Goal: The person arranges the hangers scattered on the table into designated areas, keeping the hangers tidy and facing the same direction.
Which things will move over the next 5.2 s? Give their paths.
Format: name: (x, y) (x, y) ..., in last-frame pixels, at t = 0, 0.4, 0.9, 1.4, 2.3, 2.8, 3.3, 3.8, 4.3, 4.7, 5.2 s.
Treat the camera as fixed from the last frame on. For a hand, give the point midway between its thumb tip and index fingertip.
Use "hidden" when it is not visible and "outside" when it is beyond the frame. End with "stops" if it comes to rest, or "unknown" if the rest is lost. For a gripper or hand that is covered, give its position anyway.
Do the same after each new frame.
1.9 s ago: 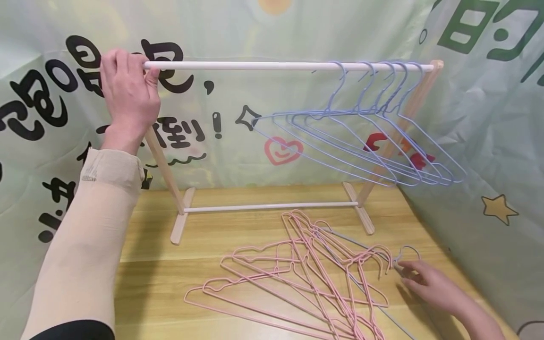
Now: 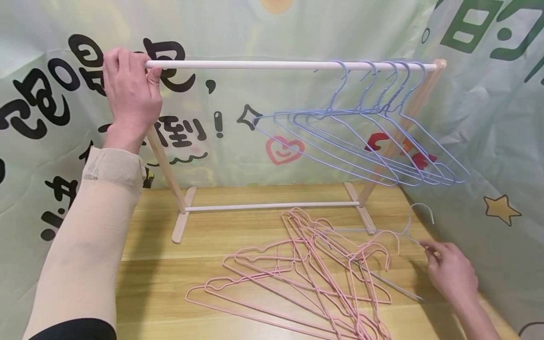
blue wire hanger: (401, 260) (408, 257) (411, 254) (394, 255) (400, 250) (405, 248) (396, 253) (395, 245) (392, 240) (383, 240) (386, 236)
pink wire hanger: (335, 273) (335, 273) (335, 273) (335, 273) (335, 273) (335, 273) (335, 273) (335, 268) (325, 303) stops
pink wire hanger: hidden hidden hidden hidden hidden hidden hidden hidden (308, 262) (307, 263) (295, 254)
left hand: (154, 62) (154, 62) (154, 61) (155, 61) (155, 61) (155, 61) (163, 59) (291, 184) (317, 222) (313, 223) (294, 215)
right hand: (432, 250) (436, 246) (443, 243) (421, 248) (415, 242) (419, 242) (414, 245) (416, 240) (413, 235) (401, 237) (403, 228)

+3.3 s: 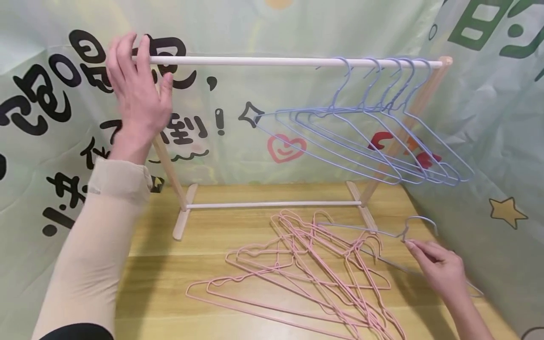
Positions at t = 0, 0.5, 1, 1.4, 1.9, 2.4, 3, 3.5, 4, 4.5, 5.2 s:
blue wire hanger: (398, 253) (397, 246) (393, 240) (385, 241) (387, 236) (398, 236) (394, 236) (376, 234) (326, 234) (292, 237) (285, 208)
pink wire hanger: (333, 267) (335, 268) (324, 303) (324, 303) (324, 303) hidden hidden (315, 284) stops
pink wire hanger: hidden hidden (308, 262) (308, 262) (295, 252) stops
left hand: (164, 56) (292, 183) (318, 221) (314, 222) (295, 213) (337, 308) (312, 313) (286, 270) (268, 233) (277, 264) (320, 239)
right hand: (416, 246) (418, 240) (416, 235) (403, 237) (405, 228) (412, 228) (412, 230) (397, 230) (352, 217) (310, 192) (325, 242)

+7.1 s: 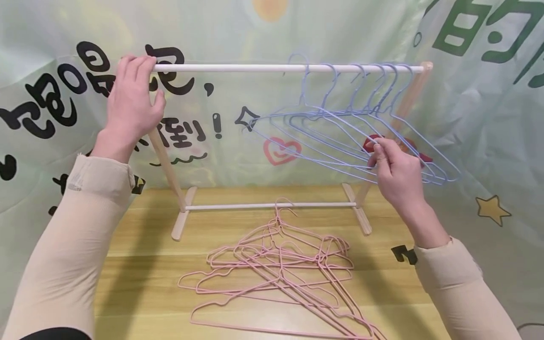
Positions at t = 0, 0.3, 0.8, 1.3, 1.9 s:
left hand: (159, 71) (159, 71) (159, 71) (157, 72) (208, 145)
right hand: (378, 147) (371, 160) (366, 164) (419, 106) (426, 67)

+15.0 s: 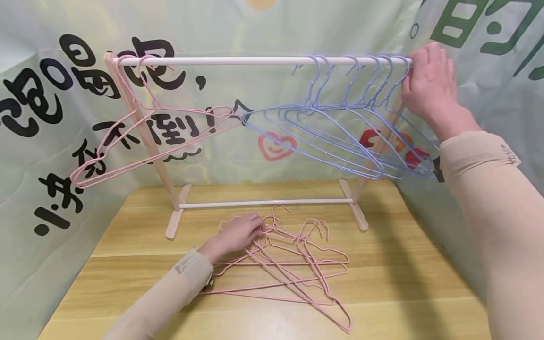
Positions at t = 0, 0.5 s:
pink wire hanger: (287, 262) (278, 252)
left hand: (269, 234) (255, 221)

